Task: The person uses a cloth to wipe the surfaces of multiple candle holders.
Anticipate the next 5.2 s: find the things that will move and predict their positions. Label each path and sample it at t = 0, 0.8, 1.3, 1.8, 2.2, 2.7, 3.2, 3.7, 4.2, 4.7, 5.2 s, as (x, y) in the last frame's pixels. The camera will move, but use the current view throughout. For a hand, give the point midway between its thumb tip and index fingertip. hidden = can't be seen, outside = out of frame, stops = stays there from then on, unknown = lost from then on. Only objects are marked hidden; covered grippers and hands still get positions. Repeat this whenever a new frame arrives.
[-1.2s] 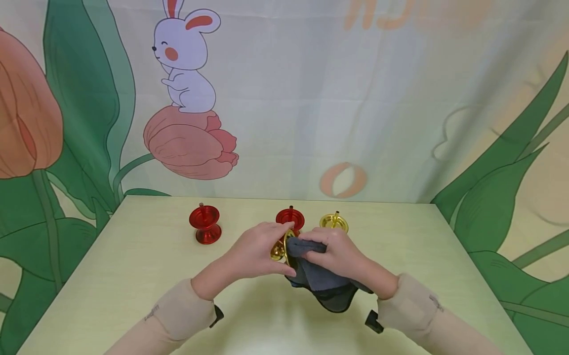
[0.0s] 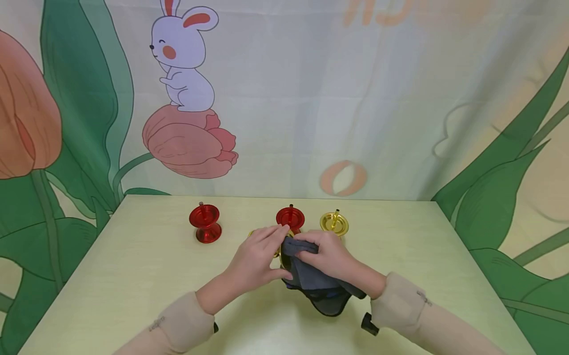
gold candle holder: (276, 248) (276, 249) (277, 258) (278, 252) (278, 251) (270, 241) (272, 244) (275, 252) (276, 257) (278, 259) (279, 267)
left hand: (291, 246) (292, 246) (290, 250) (289, 244) (289, 244) (280, 234) (282, 235) (283, 246) (288, 243) stops
right hand: (293, 241) (294, 238) (293, 248) (293, 243) (294, 238) (307, 226) (295, 242) stops

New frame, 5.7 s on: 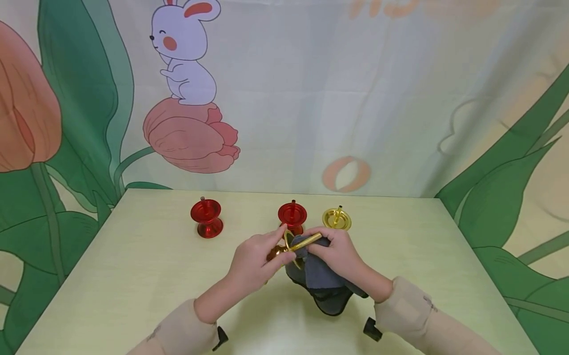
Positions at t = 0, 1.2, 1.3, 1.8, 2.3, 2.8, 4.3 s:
gold candle holder: (280, 252) (279, 253) (278, 255) (280, 255) (281, 257) (283, 265) (277, 238)
dark gray cloth: (324, 274) (324, 274) (325, 274) (325, 271) (326, 273) (323, 263) (306, 260)
left hand: (292, 236) (292, 244) (292, 246) (289, 235) (293, 246) (295, 252) (278, 217)

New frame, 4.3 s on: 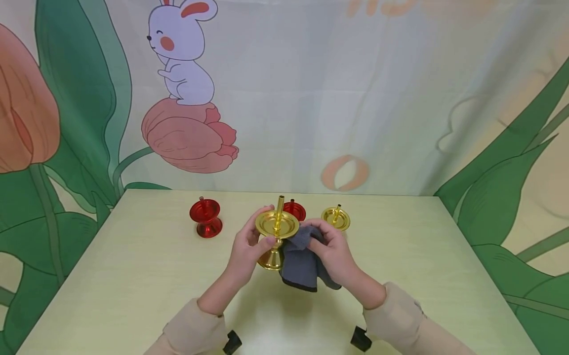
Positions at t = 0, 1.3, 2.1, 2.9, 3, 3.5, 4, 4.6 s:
gold candle holder: (276, 238) (282, 241) (284, 238) (287, 241) (286, 240) stops
dark gray cloth: (305, 259) (310, 260) (312, 256) (316, 256) stops
right hand: (300, 228) (306, 226) (307, 226) (310, 226) (310, 226) (312, 224) stops

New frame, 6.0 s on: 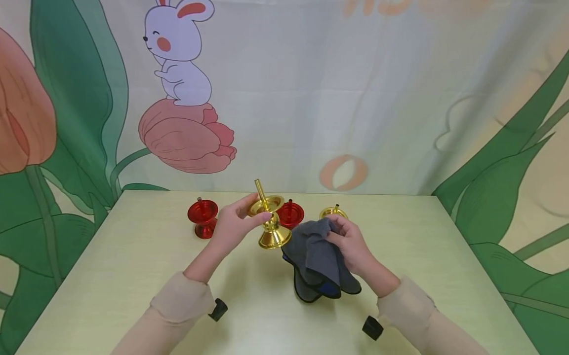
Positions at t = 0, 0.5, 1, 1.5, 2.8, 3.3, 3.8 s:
gold candle holder: (270, 218) (253, 211) (248, 215) stops
dark gray cloth: (317, 259) (327, 265) (328, 269) (328, 271) (335, 271) (336, 271) (342, 261)
left hand: (267, 200) (255, 199) (252, 205) (250, 207) (290, 209) (291, 209) (293, 213)
right hand: (318, 225) (325, 233) (325, 237) (324, 239) (333, 238) (336, 238) (344, 229)

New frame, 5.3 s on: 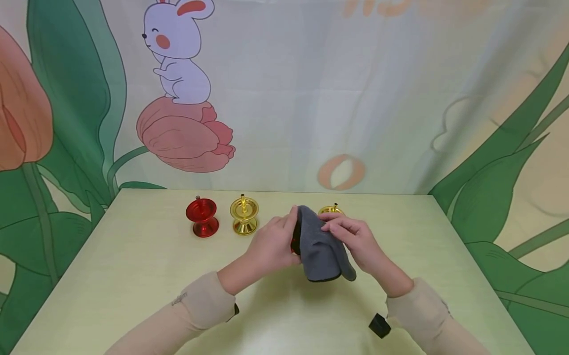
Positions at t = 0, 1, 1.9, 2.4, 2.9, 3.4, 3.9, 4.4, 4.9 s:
red candle holder: (294, 240) (294, 245) (292, 247) (292, 248) (288, 246) (290, 245) (287, 247) stops
dark gray cloth: (321, 248) (324, 254) (320, 247) (329, 266) (329, 268) (326, 269) (324, 270) (324, 271) (320, 271)
left hand: (299, 229) (301, 232) (302, 236) (304, 236) (301, 240) (300, 240) (300, 242) (298, 240) (295, 242)
right hand: (323, 225) (316, 231) (310, 241) (309, 238) (307, 241) (306, 239) (304, 242) (303, 243) (300, 240)

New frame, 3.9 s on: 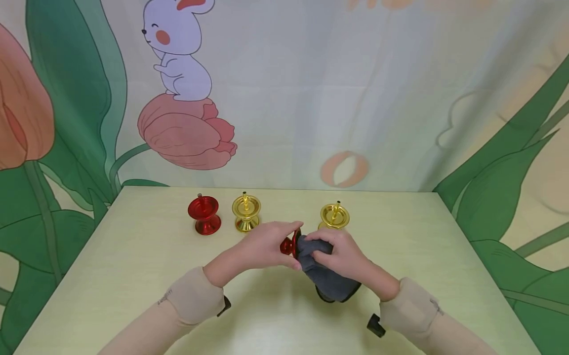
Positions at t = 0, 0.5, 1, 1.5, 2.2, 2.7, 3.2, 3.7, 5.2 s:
red candle holder: (289, 246) (287, 246) (288, 246) (278, 255) (278, 253) (280, 254) (273, 245) (279, 248) (283, 254)
dark gray cloth: (327, 269) (327, 270) (322, 270) (319, 277) (319, 276) (318, 274) (327, 266) (320, 273) (317, 276)
left hand: (302, 241) (300, 238) (298, 241) (293, 247) (291, 243) (290, 251) (282, 244) (291, 244) (293, 238)
right hand: (307, 241) (305, 241) (302, 239) (297, 250) (298, 248) (296, 245) (309, 232) (301, 235) (307, 234)

